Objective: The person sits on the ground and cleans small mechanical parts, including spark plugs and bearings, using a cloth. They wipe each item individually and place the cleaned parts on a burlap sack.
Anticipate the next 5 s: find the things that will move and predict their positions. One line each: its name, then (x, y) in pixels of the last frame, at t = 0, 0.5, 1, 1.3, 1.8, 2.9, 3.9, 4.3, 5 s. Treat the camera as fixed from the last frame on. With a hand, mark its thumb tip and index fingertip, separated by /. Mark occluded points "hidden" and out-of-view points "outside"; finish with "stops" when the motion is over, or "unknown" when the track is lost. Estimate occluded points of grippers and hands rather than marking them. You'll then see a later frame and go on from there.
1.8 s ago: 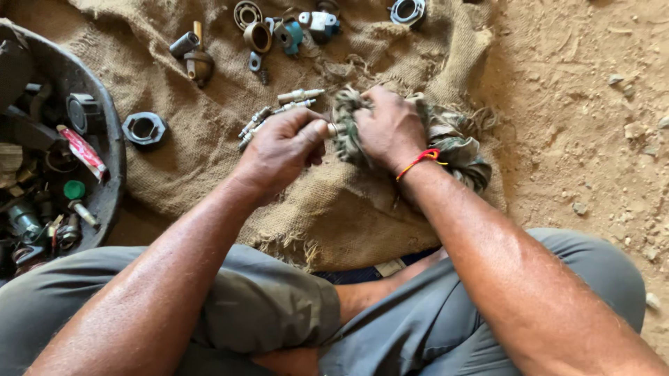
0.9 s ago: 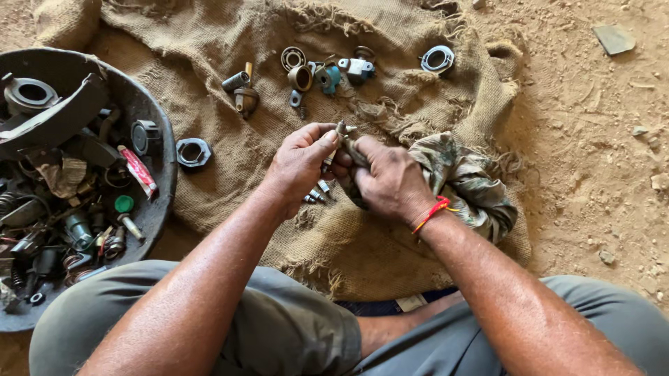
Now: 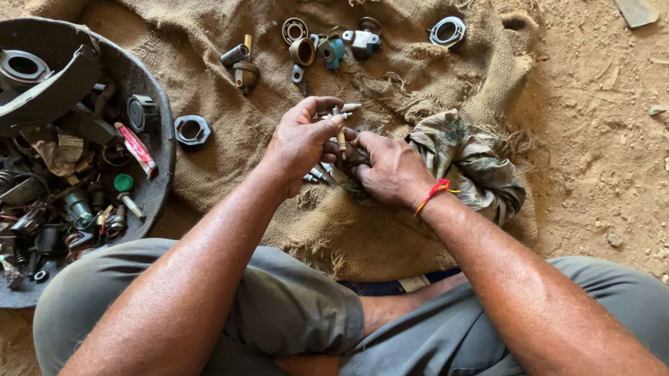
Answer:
camouflage cloth rag: (458, 164) (459, 163) (460, 161) (463, 154) (457, 157) (456, 159) (465, 149) (465, 157) (457, 157)
white ceramic spark plug: (340, 134) (336, 134) (339, 133) (359, 135) (342, 127) (349, 135) (339, 125) (337, 128) (347, 124)
left hand: (338, 115)/(342, 104) (338, 116)/(338, 107) (343, 126)/(342, 108) (359, 139)/(369, 117) (348, 127)/(352, 130) (354, 124)/(356, 126) (333, 115)/(328, 112) (334, 117)/(327, 117) (345, 116)/(339, 116)
right hand: (353, 166)/(356, 145) (360, 167)/(355, 137) (375, 149)/(364, 131) (396, 111)/(398, 102) (363, 133)/(361, 124) (361, 130)/(362, 132) (370, 119)/(372, 112) (357, 140)/(359, 128) (363, 123)/(365, 119)

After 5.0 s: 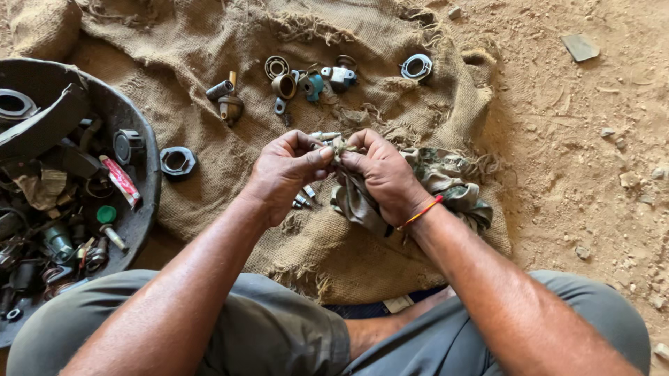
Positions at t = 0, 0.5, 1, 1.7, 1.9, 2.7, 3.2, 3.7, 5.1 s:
camouflage cloth rag: (434, 183) (436, 180) (429, 179) (434, 176) (420, 195) (420, 166) (442, 157) stops
white ceramic spark plug: (328, 155) (316, 161) (328, 158) (345, 168) (345, 165) (332, 162) (325, 154) (329, 155) (327, 159)
tiny metal terminal nut: hidden hidden hidden hidden (366, 166) (356, 167) (345, 153) (347, 156) (348, 164)
left hand: (325, 148)/(320, 147) (314, 139)/(315, 165) (326, 145)/(331, 151) (337, 159)/(336, 168) (337, 163)/(335, 158) (325, 164)/(327, 146) (319, 150)/(319, 143) (317, 145)/(320, 148) (314, 147)/(317, 151)
right hand: (343, 153)/(345, 149) (335, 162)/(336, 153) (343, 156)/(348, 149) (355, 156)/(358, 149) (412, 126)/(408, 114) (445, 91)/(443, 80) (352, 146)/(352, 169) (348, 155)/(346, 160) (347, 166)/(350, 159)

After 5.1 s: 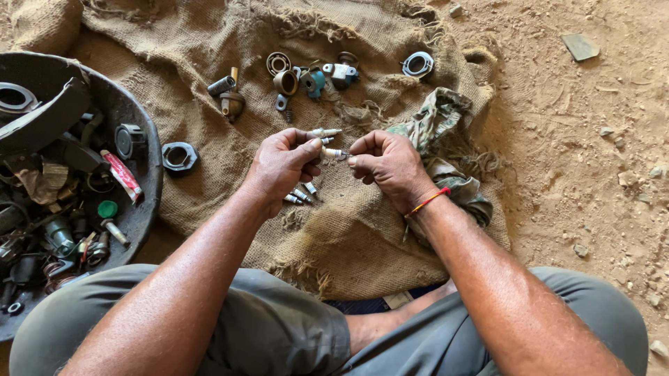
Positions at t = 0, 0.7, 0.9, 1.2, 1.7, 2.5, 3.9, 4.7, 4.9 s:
camouflage cloth rag: (441, 154) (420, 184) (426, 177) (427, 184) (421, 182) (428, 162) stops
white ceramic spark plug: (329, 153) (319, 139) (314, 139) (322, 143) (329, 155) (336, 161) (333, 159) (336, 155) (336, 152)
tiny metal terminal nut: (350, 157) (333, 183) stops
left hand: (317, 140)/(320, 144) (306, 130)/(313, 137) (309, 125)/(310, 138) (319, 138)/(318, 143) (325, 143)/(325, 159) (335, 152)/(331, 173) (325, 145)/(325, 158) (330, 143)/(331, 160) (333, 146)/(331, 148)
right hand: (350, 160)/(352, 153) (384, 110)/(383, 111) (431, 101)/(434, 106) (394, 156)/(419, 154) (375, 140)/(385, 145) (353, 166)/(354, 162) (351, 161)/(352, 158) (355, 150)/(358, 152) (357, 147)/(359, 149)

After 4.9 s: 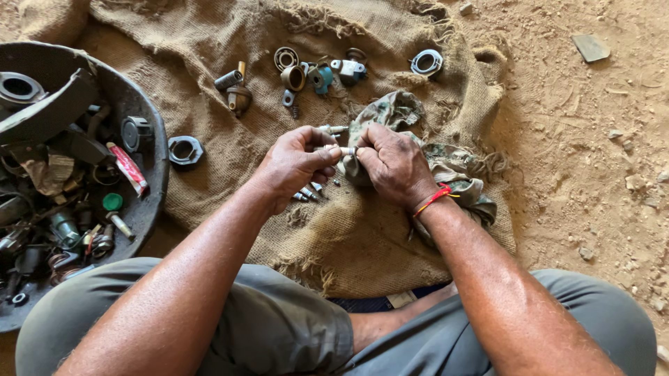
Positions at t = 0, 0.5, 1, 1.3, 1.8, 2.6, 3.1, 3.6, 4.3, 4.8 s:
white ceramic spark plug: (341, 151) (342, 150) (342, 150) (341, 152) (296, 120) (323, 152) (330, 160) stops
tiny metal terminal nut: (337, 183) (337, 183) (337, 183) (337, 183) (337, 183) (342, 167) (345, 158) (345, 159) (347, 159) hidden
left hand: (337, 145)/(335, 147) (337, 142)/(335, 146) (333, 137)/(335, 155) (344, 150)/(338, 150) (301, 119)/(298, 118) (325, 153)/(322, 154) (330, 161)/(327, 162) (332, 158)/(329, 165) (336, 158)/(334, 163) (337, 156)/(334, 157)
right hand: (361, 147)/(364, 149) (362, 147)/(363, 148) (362, 146)/(365, 146) (363, 145)/(365, 149) (503, 86)/(510, 66) (348, 177)/(347, 177) (353, 153)/(357, 145) (349, 155)/(352, 148) (349, 152)/(347, 148) (346, 149)/(347, 164)

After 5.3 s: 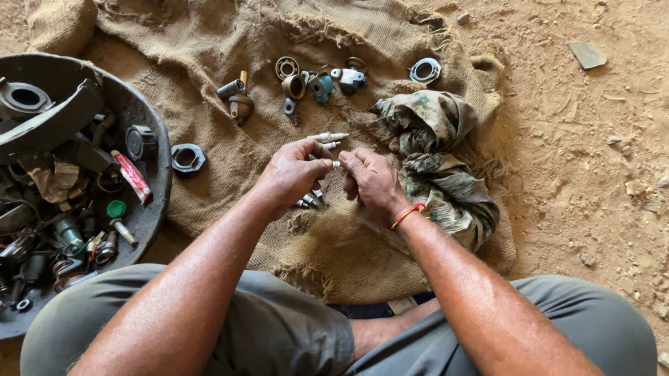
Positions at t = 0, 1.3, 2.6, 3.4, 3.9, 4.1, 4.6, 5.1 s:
camouflage cloth rag: (438, 163) (438, 163) (426, 166) (421, 167) (418, 170) (437, 171) (438, 165) (439, 177)
white ceramic spark plug: (330, 164) (332, 167) (328, 160) (328, 156) (307, 150) (310, 147) (311, 138) (326, 150)
left hand: (334, 163)/(331, 164) (332, 158)/(332, 168) (326, 155)/(326, 168) (332, 153)/(330, 155) (311, 151)/(305, 145) (313, 148)/(306, 147) (313, 140)/(314, 141) (328, 139)/(325, 148)
right hand: (344, 156)/(345, 176) (344, 154)/(348, 170) (340, 161)/(333, 156) (342, 153)/(344, 164) (424, 91)/(420, 116) (453, 81)/(453, 117) (462, 86)/(453, 99) (357, 153)/(359, 150)

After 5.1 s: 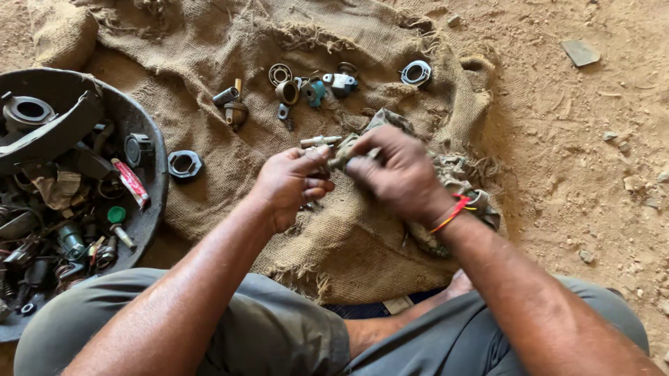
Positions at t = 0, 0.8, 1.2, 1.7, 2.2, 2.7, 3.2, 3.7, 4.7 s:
camouflage cloth rag: (434, 183) (442, 170) (439, 156) stops
white ceramic spark plug: (322, 159) (284, 125) (325, 171) (337, 185) stops
left hand: (324, 147)/(321, 156) (278, 118)/(285, 128) (332, 177)/(337, 167) (343, 194)/(342, 179) stops
right hand: (352, 161)/(353, 158) (511, 92)/(526, 89) (357, 177)/(358, 172) (349, 176)/(348, 162) (364, 161)/(361, 160) (346, 175)/(345, 175) stops

